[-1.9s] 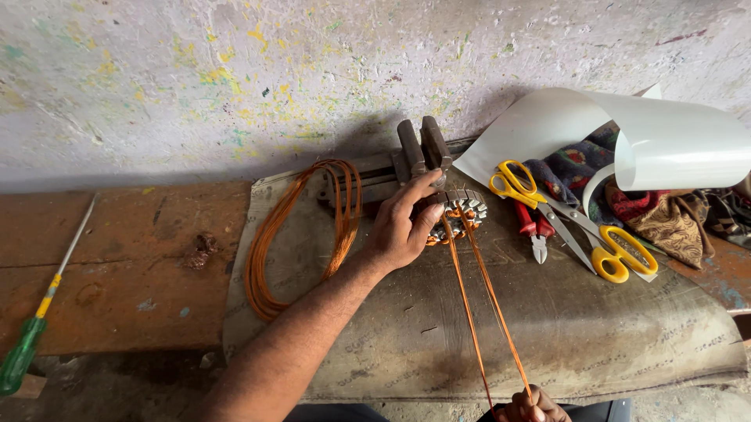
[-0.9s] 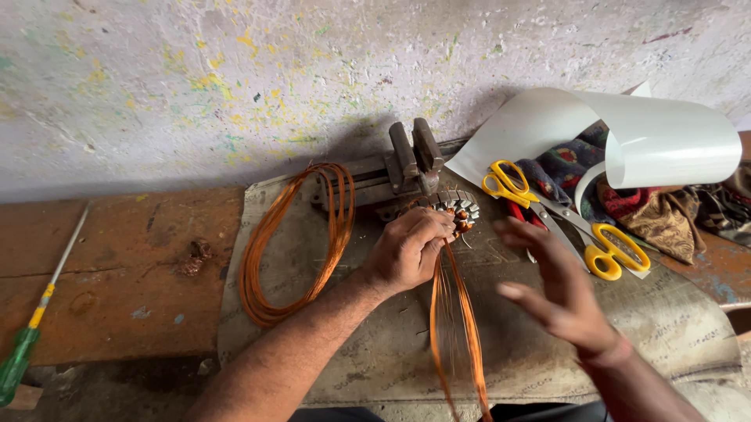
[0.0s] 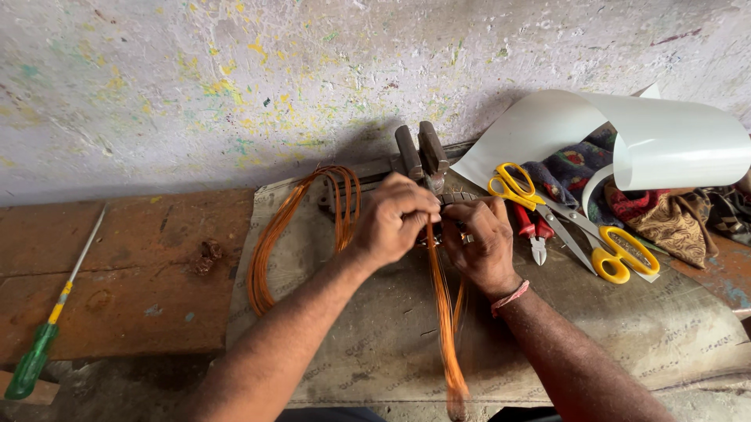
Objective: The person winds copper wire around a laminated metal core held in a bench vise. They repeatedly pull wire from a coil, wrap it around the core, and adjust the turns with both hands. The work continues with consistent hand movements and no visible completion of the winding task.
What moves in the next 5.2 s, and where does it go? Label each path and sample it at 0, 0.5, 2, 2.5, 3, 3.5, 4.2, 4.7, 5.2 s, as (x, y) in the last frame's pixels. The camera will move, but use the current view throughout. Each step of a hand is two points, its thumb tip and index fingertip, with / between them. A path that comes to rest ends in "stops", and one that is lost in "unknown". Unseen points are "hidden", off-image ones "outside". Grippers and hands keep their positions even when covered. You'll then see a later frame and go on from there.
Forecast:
copper wire bundle loop: (448, 316) (388, 289) (387, 282) (522, 295) (487, 302) (479, 295) (496, 307) (492, 307) (473, 326)
left hand: (436, 212)/(437, 215) (435, 208)/(437, 201) (432, 186)/(429, 186) (445, 186)/(445, 184) (442, 186)/(451, 188) (444, 176)/(439, 170) (447, 210)/(436, 195) (453, 216)/(436, 187) (456, 241)/(455, 243)
right hand: (449, 226)/(448, 210) (447, 225)/(442, 209) (417, 330)/(409, 285) (626, 391)/(567, 363) (518, 406)/(506, 367) (494, 417)/(496, 376) (582, 379)/(550, 374) (565, 403)/(525, 360) (515, 390)/(483, 387)

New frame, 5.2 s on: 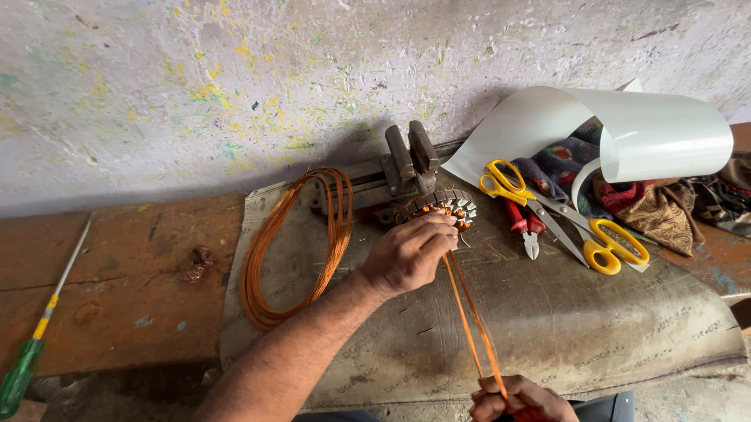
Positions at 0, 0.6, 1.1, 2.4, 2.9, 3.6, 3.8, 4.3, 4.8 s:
copper wire bundle loop: (472, 322) (408, 313) (364, 284) (379, 248) (387, 254) (452, 280) (487, 265) (464, 265) (468, 278)
left hand: (452, 238)/(451, 241) (438, 233)/(441, 233) (430, 203)/(425, 202) (425, 181)/(424, 177) (422, 177)/(421, 177) (428, 176)/(426, 175) (433, 179)/(433, 176) (437, 180)/(442, 182) (436, 169)/(443, 168)
right hand: (515, 384)/(483, 383) (455, 211)/(449, 199) (438, 220)/(444, 206) (460, 216)/(448, 194) (450, 217)/(445, 194) (464, 351)/(467, 349) (528, 349)/(509, 335) (482, 349)/(469, 316) (478, 352)/(466, 330)

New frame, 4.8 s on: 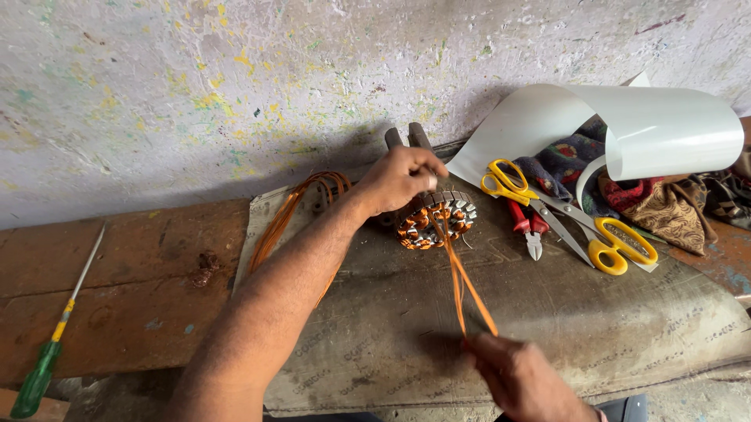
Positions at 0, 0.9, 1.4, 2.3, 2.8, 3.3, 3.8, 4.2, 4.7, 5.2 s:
copper wire bundle loop: (466, 287) (480, 293) (476, 291) (476, 287) (476, 295) (456, 307) (422, 308) (359, 241) (362, 232) (371, 238)
left hand: (434, 178)/(440, 178) (442, 210)/(428, 196) (411, 210)/(407, 192) (409, 201)/(414, 200) (429, 227)/(419, 203) (450, 246)/(449, 249) (432, 238)/(431, 236) (422, 203)/(419, 197) (425, 208)/(426, 200) (422, 187)/(417, 189)
right hand: (477, 362)/(464, 340) (533, 350)/(521, 343) (528, 341)/(517, 344) (527, 330)/(510, 349) (532, 346)/(511, 349) (500, 396)/(470, 352) (442, 217)/(434, 205) (425, 224)/(428, 212) (433, 227)/(427, 212) (428, 253)/(416, 236)

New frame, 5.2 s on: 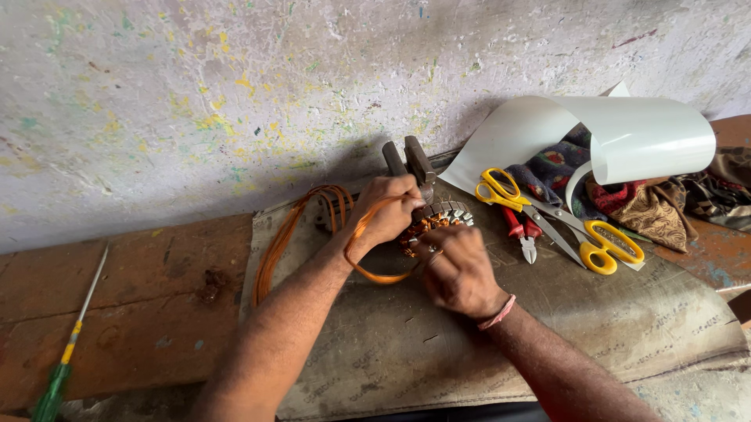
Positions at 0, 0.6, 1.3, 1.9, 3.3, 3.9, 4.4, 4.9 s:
copper wire bundle loop: (373, 250) (461, 261) (452, 287) (462, 283) (463, 295) (426, 298) (374, 231) (369, 225)
left hand: (419, 198)/(414, 200) (422, 189)/(424, 193) (429, 198)/(437, 197) (432, 205)/(421, 194) (452, 247)/(451, 248) (428, 244)/(430, 245) (420, 211)/(418, 207) (418, 200)/(409, 199)
right hand: (430, 261)/(418, 246) (475, 328)/(476, 328) (439, 239)/(449, 220) (485, 263)/(478, 271) (499, 333)/(482, 315) (439, 223)/(433, 213) (433, 233)/(426, 220) (422, 248)/(416, 224)

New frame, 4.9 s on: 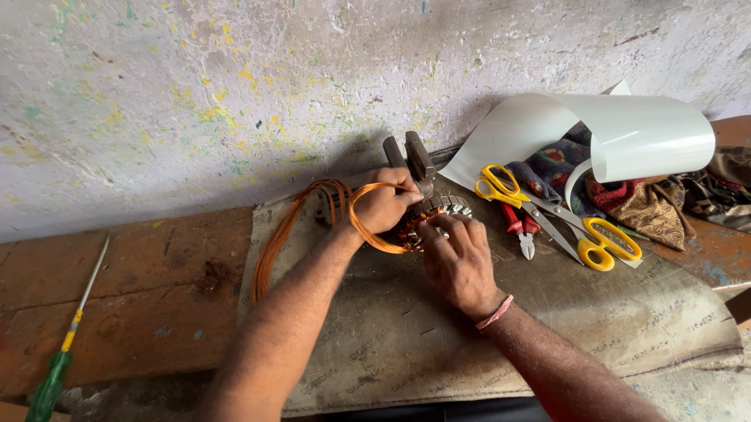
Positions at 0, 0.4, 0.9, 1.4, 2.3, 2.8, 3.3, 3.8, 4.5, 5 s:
copper wire bundle loop: (373, 220) (403, 246) (475, 249) (445, 270) (460, 268) (460, 269) (461, 261) (461, 265) stops
left hand: (423, 196)/(414, 194) (418, 193)/(415, 192) (433, 194)/(434, 191) (434, 194)/(440, 196) (446, 217)/(425, 197) (444, 216)/(430, 200) (443, 212)/(428, 192) (443, 211)/(428, 198) stops
right hand: (426, 244)/(421, 220) (420, 284)/(420, 281) (514, 267)/(489, 262) (444, 229)/(454, 215) (480, 251)/(471, 261) (482, 260)/(473, 271) (484, 274)/(470, 264) (484, 278)/(469, 267) stops

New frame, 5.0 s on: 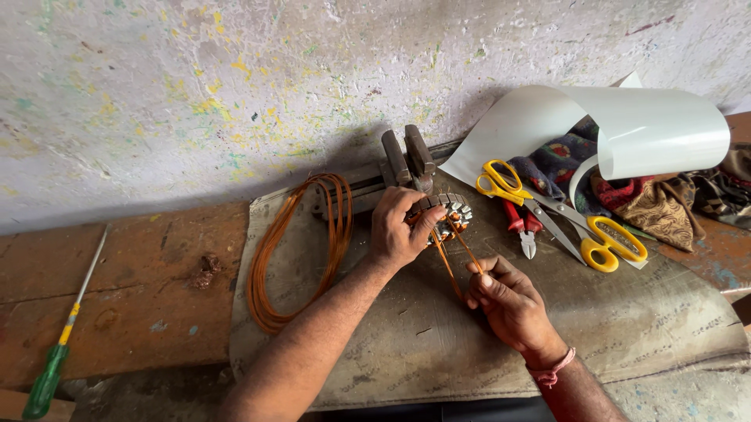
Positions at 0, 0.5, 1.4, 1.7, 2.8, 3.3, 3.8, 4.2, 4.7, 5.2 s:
copper wire bundle loop: (459, 265) (461, 276) (394, 228) (387, 210) (418, 227) (451, 237) (442, 243) (445, 252) (446, 253) (430, 262)
left hand: (443, 209)/(426, 194) (452, 248)/(460, 239) (416, 208)/(413, 205) (418, 200)/(419, 195) (414, 180)/(413, 183) (428, 187)/(434, 187) (431, 184)/(436, 186) (437, 185)/(430, 184) (445, 213)/(424, 197) (435, 209)/(423, 193)
right hand: (485, 276)/(473, 268) (477, 301)/(471, 272) (434, 224)/(434, 211) (433, 228)/(422, 214) (425, 255)/(432, 260) (491, 245)/(463, 242) (445, 218)/(450, 216) (463, 246)/(457, 227) (470, 277)/(453, 260) (447, 289)/(436, 274)

